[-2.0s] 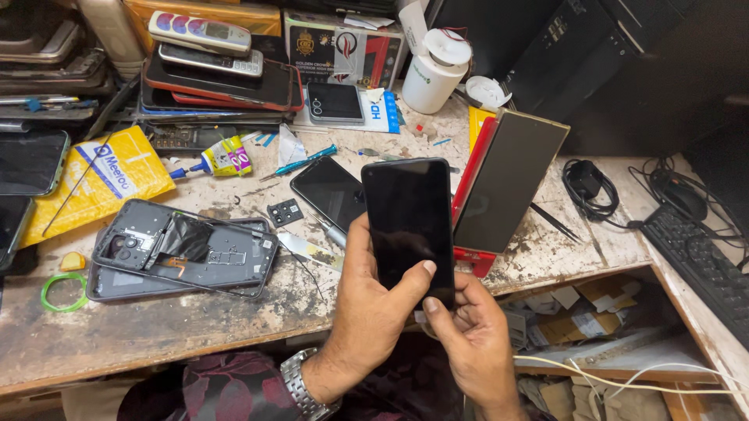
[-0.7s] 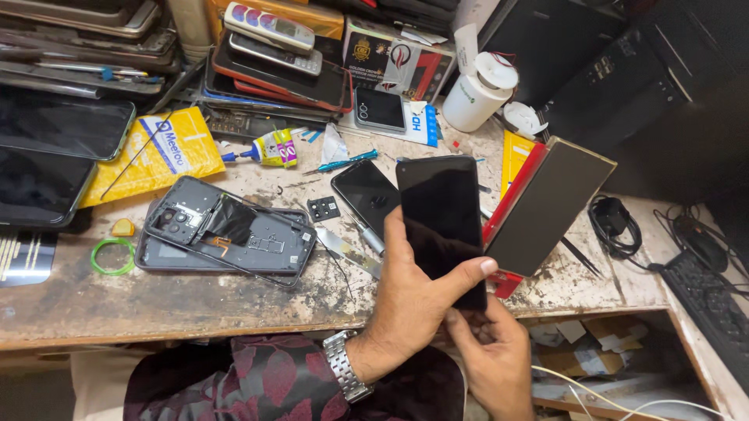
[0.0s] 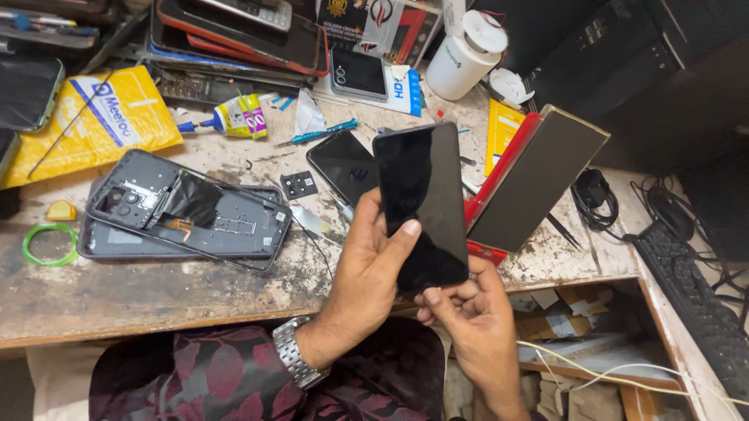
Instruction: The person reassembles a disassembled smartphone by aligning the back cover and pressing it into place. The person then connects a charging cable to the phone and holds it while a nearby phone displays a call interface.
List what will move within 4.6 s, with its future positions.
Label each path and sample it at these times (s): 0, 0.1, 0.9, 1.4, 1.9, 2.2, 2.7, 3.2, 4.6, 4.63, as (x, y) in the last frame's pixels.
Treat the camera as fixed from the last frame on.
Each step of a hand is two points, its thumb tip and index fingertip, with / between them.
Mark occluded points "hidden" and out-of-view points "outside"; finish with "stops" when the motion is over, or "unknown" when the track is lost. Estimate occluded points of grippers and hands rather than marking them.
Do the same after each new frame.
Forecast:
black smartphone: (421, 207) (414, 217) (414, 235) (417, 239) (416, 239) (416, 239) (412, 233) (410, 233) stops
left hand: (412, 226)/(410, 188) (405, 232)/(405, 196) (348, 224)/(402, 209) (350, 226)/(402, 212) (350, 229)/(403, 212) (348, 228)/(401, 213) (344, 227)/(400, 210) (343, 225)/(397, 210) (337, 226)/(392, 206) (337, 226)/(392, 205)
right hand: (431, 291)/(443, 261) (426, 298)/(439, 267) (424, 318)/(438, 288) (425, 321)/(440, 289) (425, 322)/(440, 291) (425, 325)/(444, 284) (450, 306)/(481, 269) (476, 270)/(527, 233) (481, 235)/(539, 196) (484, 234)/(546, 194)

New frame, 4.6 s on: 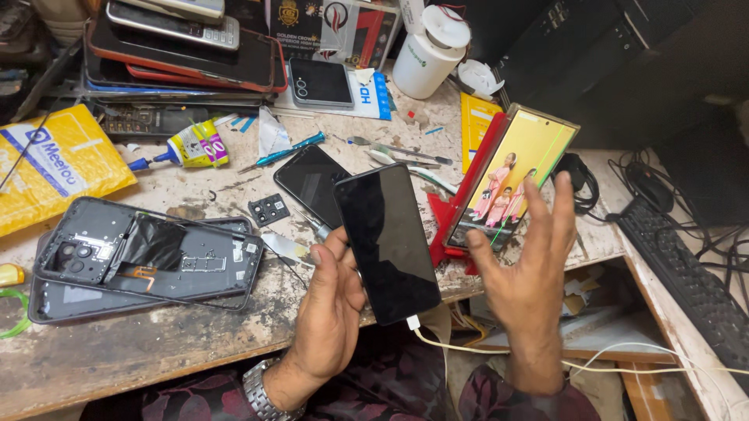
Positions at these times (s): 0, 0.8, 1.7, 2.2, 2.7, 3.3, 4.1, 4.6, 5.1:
left hand: (316, 245)/(372, 214) (314, 244)/(372, 215) (391, 276)/(370, 215) (385, 285)/(375, 220) (348, 242)/(380, 219) (324, 245)/(365, 219) (311, 246)/(362, 219) (315, 243)/(366, 214) (316, 240)/(369, 214)
right hand: (468, 233)/(526, 186) (460, 228)/(515, 179) (505, 263)/(535, 228) (489, 275)/(502, 244) (487, 280)/(486, 258) (509, 261)/(519, 229) (507, 253)/(523, 218) (513, 264)/(526, 233) (513, 262)/(524, 229)

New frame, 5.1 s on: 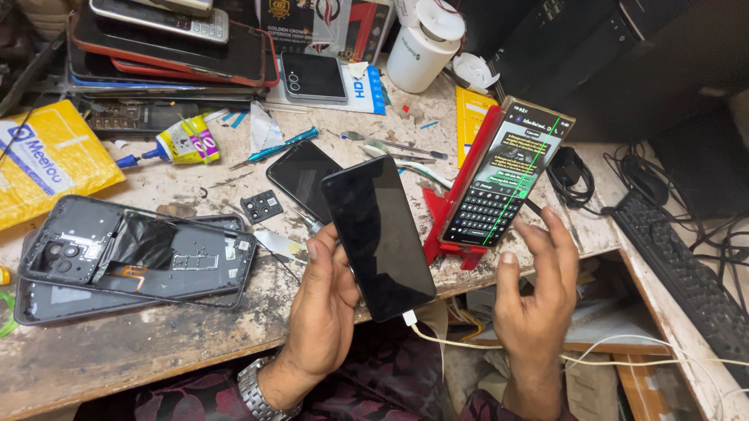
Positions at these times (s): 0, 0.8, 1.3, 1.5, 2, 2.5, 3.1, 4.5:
left hand: (310, 237)/(364, 210) (309, 240)/(361, 210) (307, 242)/(357, 211) (303, 241)/(355, 212) (314, 239)/(359, 212) (378, 266)/(361, 213) (359, 262)/(352, 218) (353, 271)/(350, 219)
right hand: (509, 256)/(520, 223) (505, 233)/(533, 191) (515, 243)/(543, 199) (517, 242)/(547, 202) (514, 239)/(539, 198) (516, 240)/(541, 201) (502, 204)/(532, 158) (497, 250)/(522, 213)

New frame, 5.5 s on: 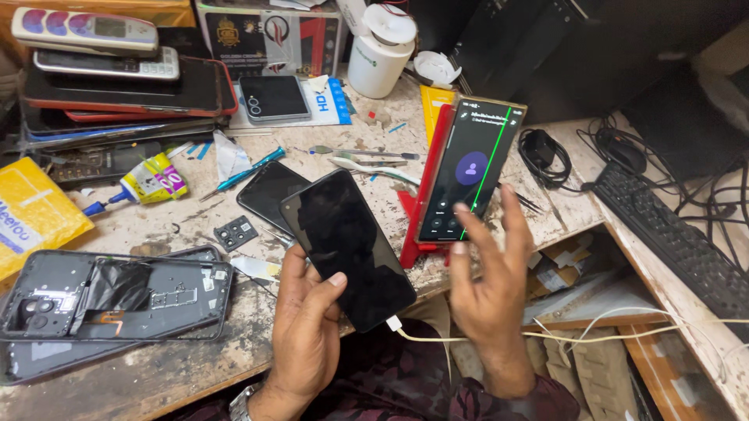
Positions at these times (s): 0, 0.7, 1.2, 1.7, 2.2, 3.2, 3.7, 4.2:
black smartphone: (349, 250) (349, 250) (351, 249) (353, 248) (363, 244) (370, 237) stops
left hand: (336, 277)/(325, 225) (336, 280)/(328, 230) (337, 276)/(330, 227) (334, 275)/(327, 223) (349, 273)/(341, 226) (327, 252)/(354, 219) stops
right hand: (458, 242)/(460, 208) (486, 230)/(531, 186) (501, 245)/(541, 197) (495, 247)/(513, 209) (450, 274)/(442, 249) (438, 287)/(429, 262) (409, 302)/(413, 267) (405, 318)/(406, 287)

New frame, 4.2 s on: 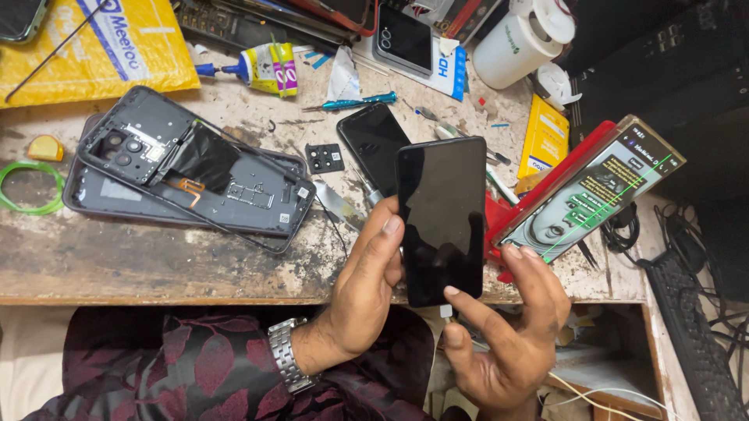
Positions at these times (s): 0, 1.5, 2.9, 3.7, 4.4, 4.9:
left hand: (389, 221)/(429, 197) (384, 212)/(425, 193) (390, 215)/(428, 194) (382, 211)/(424, 189) (426, 248)/(424, 196) (401, 215)/(427, 201)
right hand: (443, 317)/(453, 287) (451, 329)/(467, 281) (427, 298)/(444, 252) (491, 291)/(506, 267) (468, 290)/(496, 255) (477, 290)/(501, 256)

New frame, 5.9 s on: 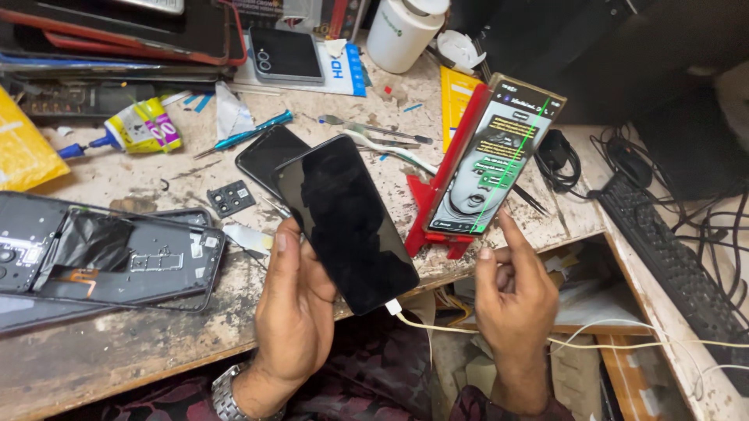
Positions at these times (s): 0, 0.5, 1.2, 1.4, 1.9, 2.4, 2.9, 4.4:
right hand: (486, 253)/(505, 213) (478, 250)/(502, 208) (462, 252)/(503, 205) (457, 242)/(519, 193) (460, 247)/(461, 224) (492, 226)/(500, 194) (480, 221)/(500, 186) (495, 247)/(501, 220)

